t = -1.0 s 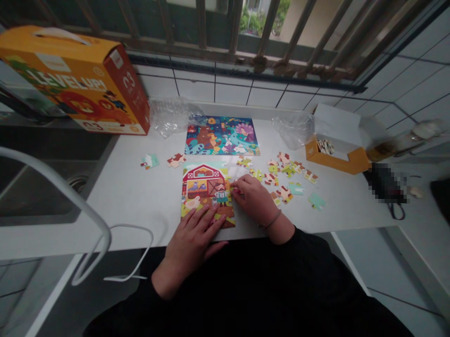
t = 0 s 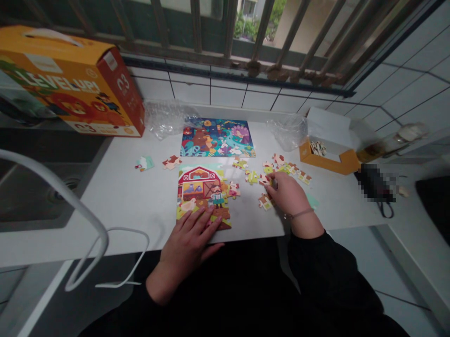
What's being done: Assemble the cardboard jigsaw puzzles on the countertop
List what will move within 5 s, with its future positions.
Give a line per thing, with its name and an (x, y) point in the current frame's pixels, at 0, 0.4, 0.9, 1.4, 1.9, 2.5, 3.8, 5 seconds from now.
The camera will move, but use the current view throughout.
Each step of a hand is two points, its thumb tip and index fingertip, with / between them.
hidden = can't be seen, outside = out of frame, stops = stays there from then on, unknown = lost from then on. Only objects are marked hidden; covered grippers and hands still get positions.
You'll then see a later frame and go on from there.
yellow-green puzzle piece with red-brown patch: (269, 168) (269, 168) (268, 167) (249, 190) (249, 191) (249, 191) (320, 191) (321, 195)
right hand: (267, 184)/(267, 178) (272, 181)/(273, 177) (270, 171)/(270, 164) (250, 195)/(244, 188) (250, 195)/(243, 196) (251, 195)/(242, 186) (328, 191)/(331, 194) (269, 185)/(271, 180)

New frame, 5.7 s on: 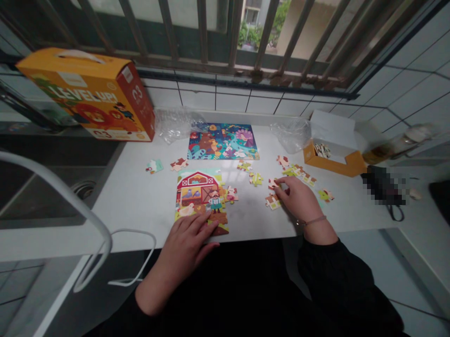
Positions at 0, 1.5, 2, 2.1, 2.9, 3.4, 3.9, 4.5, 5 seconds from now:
brown-spotted cow body puzzle piece: (179, 164) (241, 195) (249, 188) (247, 188) (241, 196) (239, 195) stops
left hand: (213, 239)/(217, 221) (245, 208)/(237, 208) (234, 226)/(236, 212) (233, 226)/(236, 212) (230, 227)/(233, 215) (229, 227)/(233, 215) (229, 227)/(233, 215) (228, 227)/(233, 214) (228, 226)/(229, 221)
right hand: (276, 187)/(276, 184) (245, 200)/(244, 199) (250, 192)/(251, 184) (248, 193)/(249, 182) (242, 192)/(246, 187) (243, 192)/(251, 191) (243, 194)/(248, 193) (247, 200)/(248, 203) (270, 210)/(271, 202)

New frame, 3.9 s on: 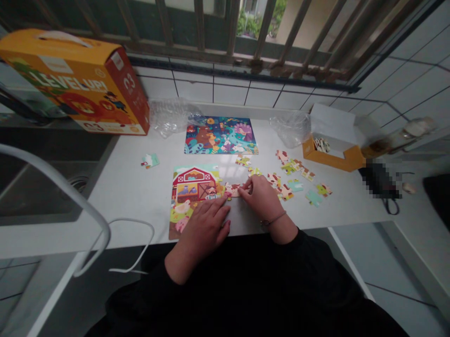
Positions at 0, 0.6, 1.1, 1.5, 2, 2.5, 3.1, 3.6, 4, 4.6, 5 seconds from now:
cow legs puzzle piece: hidden hidden (270, 196) (264, 198) (265, 197) (255, 192) (255, 190) (240, 202) (240, 202) (258, 197) (270, 194)
left hand: (228, 222)/(232, 210) (227, 222)/(231, 209) (227, 221)/(228, 216) (223, 220)/(223, 217) (214, 222)/(215, 219) stops
right hand: (242, 189)/(247, 188) (245, 195)/(247, 198) (269, 204)/(270, 197) (264, 207)/(264, 196) (263, 203)/(268, 194) (253, 196)/(258, 190) (252, 196)/(258, 190) (237, 209)/(242, 201) (236, 209)/(242, 202) (254, 204)/(261, 202) (268, 198)/(274, 196)

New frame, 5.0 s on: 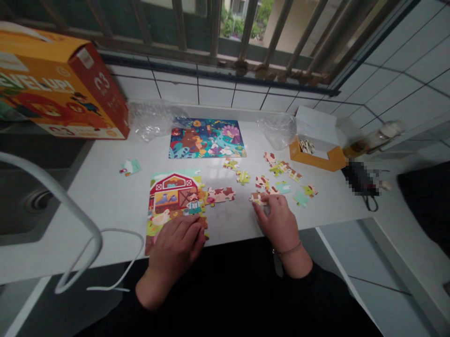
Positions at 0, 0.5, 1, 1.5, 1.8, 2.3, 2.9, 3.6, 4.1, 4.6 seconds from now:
pink and brown cow rump puzzle piece: (262, 183) (262, 181) (241, 190) (238, 191) (237, 192) (235, 195) stops
lime green puzzle piece: (243, 177) (243, 177) (243, 177) (243, 177) (243, 177) (243, 177) (243, 177) (242, 176) (244, 177) (233, 181)
right hand: (257, 202)/(263, 200) (265, 186)/(265, 181) (249, 197)/(244, 189) (244, 198)/(236, 191) (243, 203)/(234, 193) (236, 213)/(231, 197) (234, 211)/(229, 197) (243, 181)/(246, 175) (245, 183)/(245, 171) (237, 186)/(233, 187)

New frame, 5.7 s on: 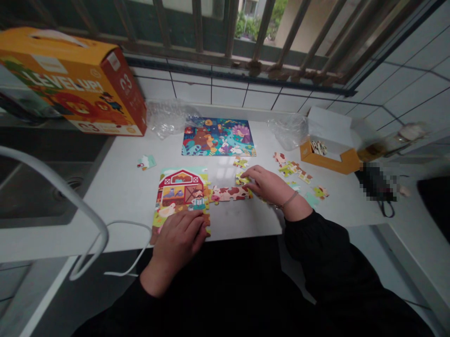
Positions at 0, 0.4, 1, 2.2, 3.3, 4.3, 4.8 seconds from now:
lime green puzzle piece: (242, 179) (216, 180) stops
green and white puzzle piece: (240, 162) (240, 162) (240, 162) (242, 168) (240, 167) (215, 171) (212, 171)
right hand: (248, 185)/(241, 179) (223, 188)/(216, 185) (221, 188)/(214, 189) (244, 168)/(247, 162) (244, 172)/(240, 164) (218, 174)/(212, 173) (218, 175)/(211, 174)

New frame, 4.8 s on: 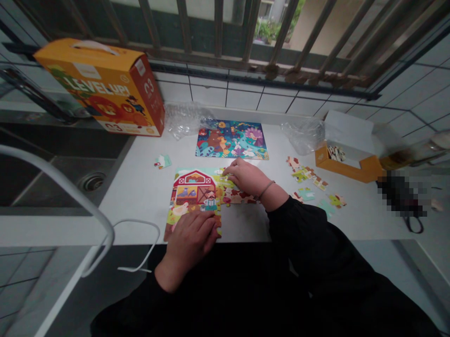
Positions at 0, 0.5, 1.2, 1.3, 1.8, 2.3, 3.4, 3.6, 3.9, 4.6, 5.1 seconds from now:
green and white puzzle piece: (224, 172) (226, 172) (226, 172) (226, 172) (231, 169) (252, 182) stops
right hand: (230, 177)/(223, 175) (230, 177)/(226, 165) (231, 176)/(227, 166) (231, 176)/(227, 166) (237, 174)/(232, 168) (258, 186)/(253, 182) (255, 192)/(252, 194) (255, 196)/(251, 193) (284, 187)/(281, 182) (345, 208)/(344, 203) (319, 210)/(324, 205)

